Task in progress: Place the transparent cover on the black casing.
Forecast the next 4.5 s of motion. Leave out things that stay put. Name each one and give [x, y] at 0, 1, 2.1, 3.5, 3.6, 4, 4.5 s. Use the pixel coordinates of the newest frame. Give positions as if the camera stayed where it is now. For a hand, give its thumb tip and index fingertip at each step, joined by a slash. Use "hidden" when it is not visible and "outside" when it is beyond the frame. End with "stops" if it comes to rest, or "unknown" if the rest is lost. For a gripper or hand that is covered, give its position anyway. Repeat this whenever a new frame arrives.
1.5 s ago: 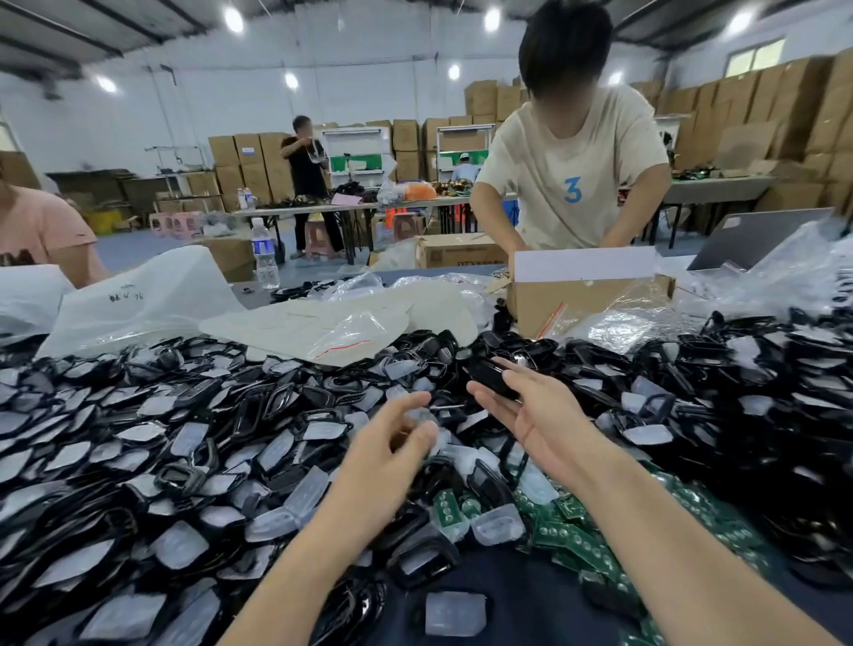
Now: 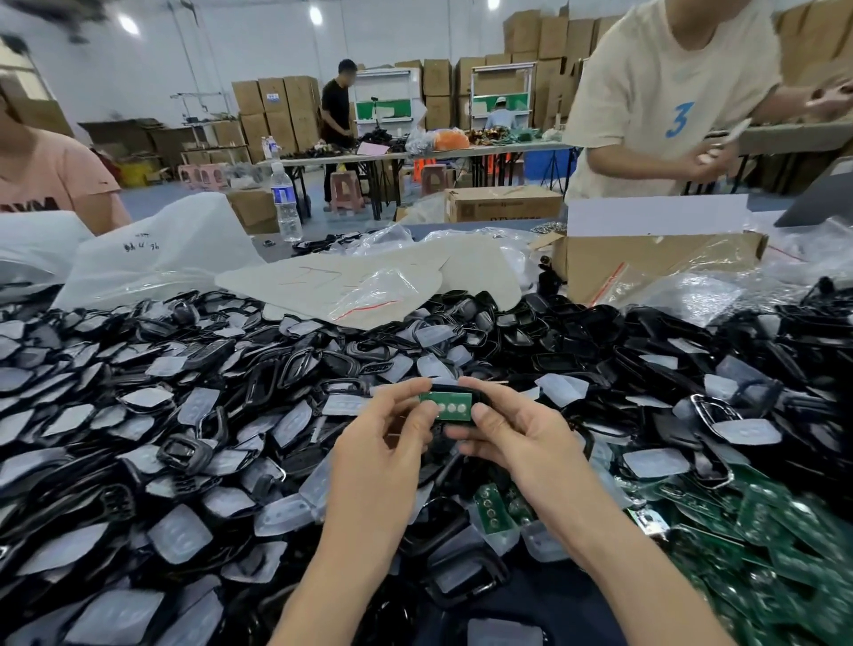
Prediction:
black key fob casing: [456, 392] [446, 399] [475, 392] [509, 407] [514, 405] [527, 403] [518, 407]
green circuit board: [449, 406] [444, 410] [475, 394] [506, 414] [513, 412] [525, 408] [517, 413]
black-rimmed translucent cover: [507, 634] [507, 634] [507, 634] [457, 422] [461, 417] [472, 412] [464, 421]
left hand: [427, 402]/[433, 384] [429, 405]/[424, 400] [501, 541]/[502, 543] [452, 409]/[459, 405] [456, 414]/[466, 396] [454, 414]/[468, 397] [451, 434]/[468, 396]
right hand: [474, 410]/[456, 384] [464, 411]/[446, 385] [483, 400]/[480, 385] [476, 394]/[469, 396] [481, 391]/[475, 393] [493, 388]/[489, 395] [486, 394]/[480, 398]

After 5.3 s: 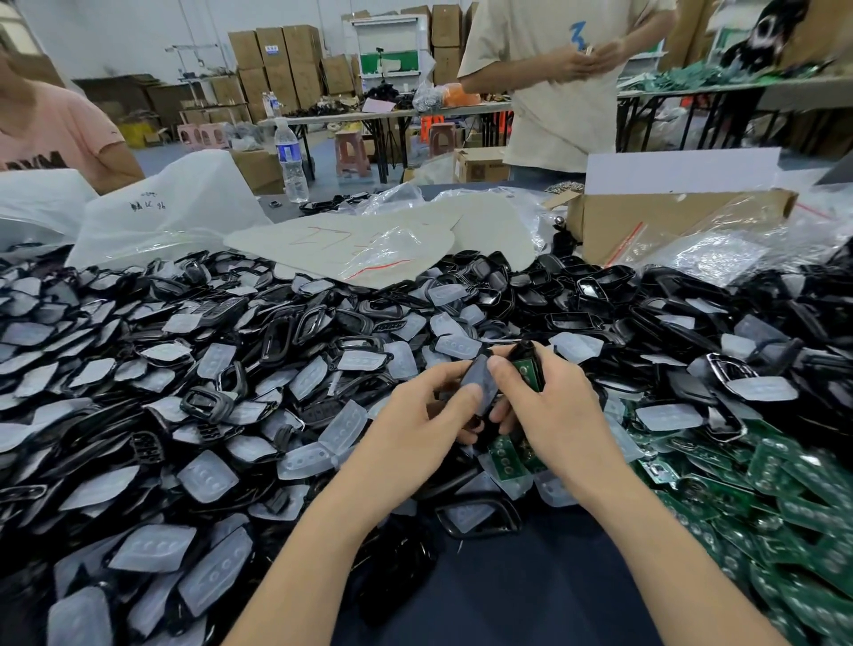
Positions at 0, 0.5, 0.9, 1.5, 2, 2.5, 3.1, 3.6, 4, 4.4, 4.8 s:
black key fob casing: [528, 365] [515, 384] [516, 358] [505, 370] [495, 377] [495, 377] [493, 376] [492, 370] [510, 359] [512, 359] [491, 375]
green circuit board: [526, 372] [514, 391] [514, 359] [506, 370] [496, 376] [496, 376] [493, 376] [493, 361] [502, 359] [506, 363] [490, 375]
black-rimmed translucent cover: [478, 382] [451, 368] [450, 366] [447, 359] [447, 360] [441, 360] [447, 360] [438, 356] [433, 356] [427, 353] [449, 347]
left hand: [478, 387]/[493, 368] [451, 364]/[461, 356] [450, 362]/[457, 351] [447, 352]/[453, 337] [449, 353]/[461, 339] [441, 353]/[449, 338] [449, 355]/[453, 340] [440, 351]/[452, 338] [446, 355]/[444, 341] [441, 356]/[453, 352] [452, 361]/[463, 339]
right hand: [493, 356]/[487, 362] [494, 359]/[479, 354] [488, 359]/[495, 340] [485, 359]/[468, 360] [473, 376]/[454, 375] [476, 374]/[457, 369] [468, 376]/[456, 375] [480, 364]/[463, 375] [493, 356]/[493, 340] [503, 342]/[488, 345] [485, 364]/[466, 354]

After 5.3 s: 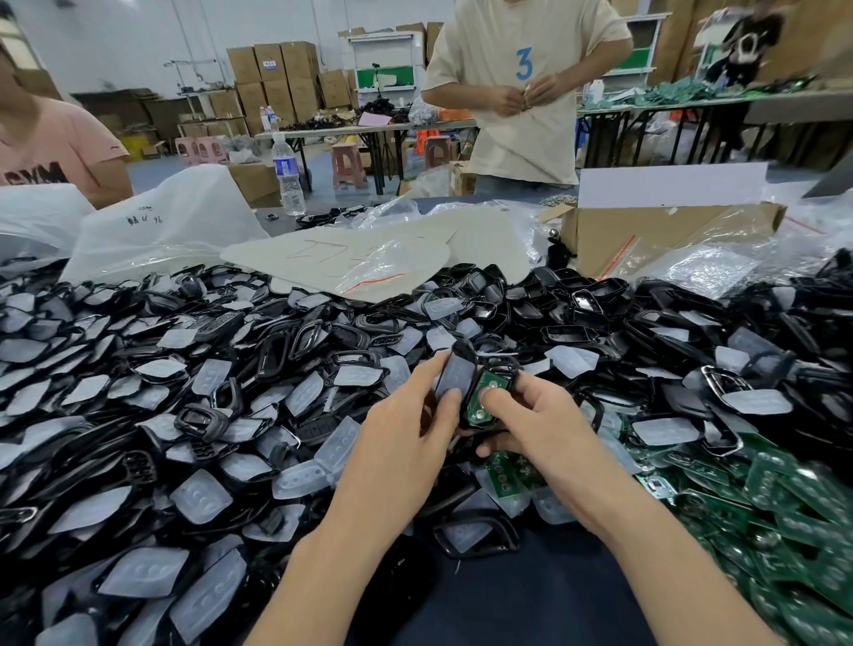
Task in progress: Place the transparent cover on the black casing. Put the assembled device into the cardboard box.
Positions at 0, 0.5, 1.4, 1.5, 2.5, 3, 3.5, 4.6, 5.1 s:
black key fob casing: [489, 394] [487, 397] [494, 376] [498, 372] [477, 387] [487, 379] [494, 369] stops
black-rimmed translucent cover: [456, 373] [458, 379] [482, 374] [488, 370] [470, 382] [483, 374] [492, 363] stops
left hand: [455, 389]/[452, 348] [459, 393]/[456, 348] [468, 401]/[483, 352] [469, 398]/[485, 362] [481, 399]/[479, 386] [472, 396]/[464, 384] [457, 368]/[477, 379] [482, 390]/[478, 389] [464, 378]/[485, 400]
right hand: [475, 389]/[459, 385] [473, 391]/[458, 391] [470, 375]/[456, 372] [476, 373]/[458, 368] [493, 362]/[461, 374] [499, 349]/[460, 368] [520, 339]/[471, 354] [509, 349]/[474, 374] [489, 362]/[459, 345]

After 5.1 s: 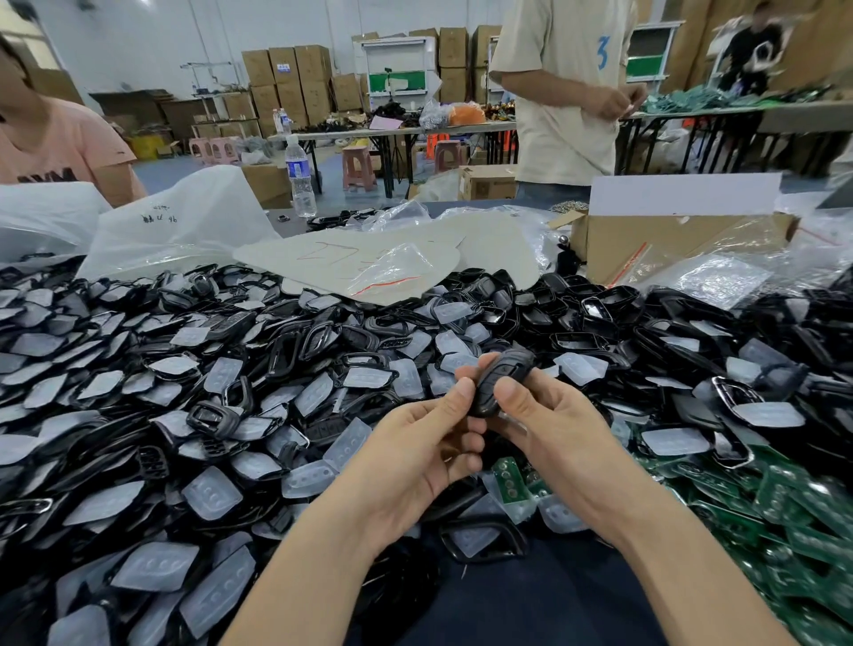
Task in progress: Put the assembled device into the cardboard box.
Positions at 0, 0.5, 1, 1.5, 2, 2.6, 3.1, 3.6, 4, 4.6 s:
black key fob casing: [501, 378] [502, 381] [495, 383] [482, 381] [483, 389] [484, 385] [467, 374] [465, 372] [469, 380] [473, 391]
black-rimmed translucent cover: [501, 373] [501, 374] [493, 377] [480, 376] [482, 383] [482, 380] [466, 367] [465, 367] [469, 375] [473, 386]
left hand: [474, 384]/[494, 406] [466, 385]/[466, 387] [480, 390]/[477, 369] [474, 394]/[478, 364] [489, 400]/[490, 360] [484, 393]/[502, 368] [457, 371]/[465, 357] [455, 373]/[459, 358] [451, 377]/[459, 361] [459, 383]/[455, 379]
right hand: [500, 368]/[470, 351] [492, 384]/[482, 362] [488, 392]/[483, 366] [512, 365]/[477, 351] [501, 368]/[469, 353] [503, 379]/[470, 354] [476, 381]/[474, 362] [476, 388]/[463, 356] [484, 384]/[463, 355] [487, 384]/[467, 364]

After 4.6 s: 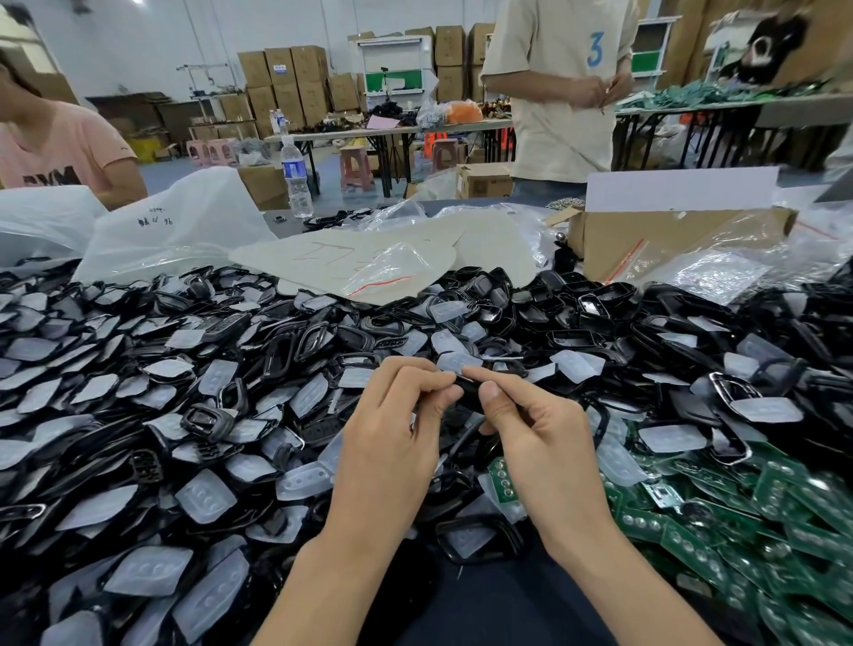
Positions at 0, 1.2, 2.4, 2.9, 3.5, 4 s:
black key fob casing: [468, 390] [484, 388] [478, 381] [465, 379] [470, 388] [518, 410]
black-rimmed translucent cover: [468, 385] [482, 383] [476, 375] [464, 374] [469, 383] [516, 402]
left hand: [453, 382]/[449, 378] [475, 396]/[475, 389] [456, 365]/[470, 372] [447, 383]/[457, 374] [461, 393]/[467, 379] [516, 422]/[531, 399]
right hand: [482, 383]/[461, 363] [499, 370]/[466, 364] [487, 375]/[490, 359] [480, 379]/[499, 364] [487, 387]/[489, 376] [543, 406]/[567, 389]

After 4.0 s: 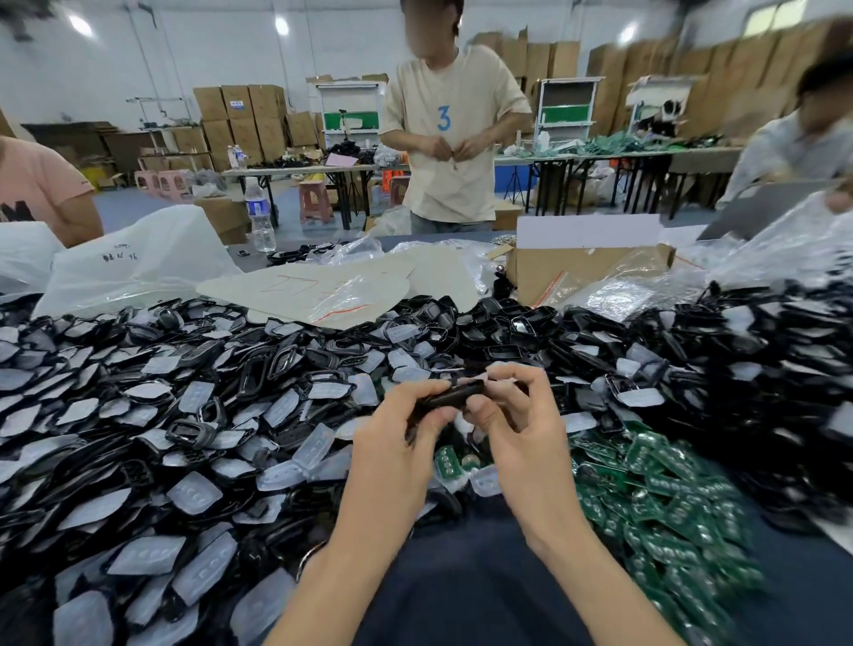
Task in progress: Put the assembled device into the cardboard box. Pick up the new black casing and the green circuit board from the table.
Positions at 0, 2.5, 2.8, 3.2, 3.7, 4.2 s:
left hand: [450, 408]/[456, 387] [527, 376]/[544, 361] [400, 370]/[405, 356] [399, 389]/[399, 382] [387, 351]/[386, 348] [283, 349]/[284, 349]

